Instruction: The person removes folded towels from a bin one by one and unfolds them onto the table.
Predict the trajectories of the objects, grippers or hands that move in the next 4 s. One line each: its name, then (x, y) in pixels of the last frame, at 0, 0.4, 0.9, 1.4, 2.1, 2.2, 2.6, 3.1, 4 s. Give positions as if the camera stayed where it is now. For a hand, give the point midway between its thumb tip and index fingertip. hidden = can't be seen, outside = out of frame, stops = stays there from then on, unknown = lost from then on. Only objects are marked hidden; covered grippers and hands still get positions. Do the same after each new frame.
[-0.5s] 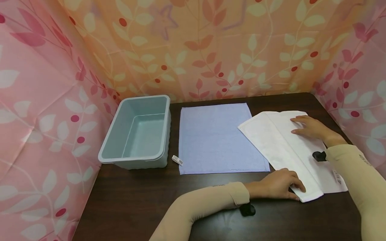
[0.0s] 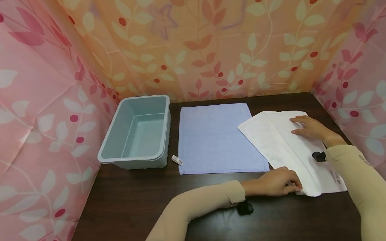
white towel: (291, 151) (290, 152) (290, 153) (289, 153) (288, 154) (286, 155) (284, 157) (284, 156) (279, 152)
left hand: (301, 193) (284, 191) (264, 188) (269, 186) (255, 193) (258, 196) (258, 195) (251, 181) unknown
right hand: (292, 127) (291, 127) (292, 126) (291, 126) (273, 120) (261, 120) (242, 126) (243, 121) (240, 106)

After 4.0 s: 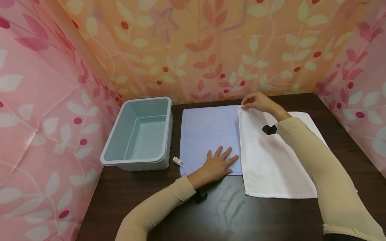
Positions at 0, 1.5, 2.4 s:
right hand: (242, 107) (284, 129) (293, 140)

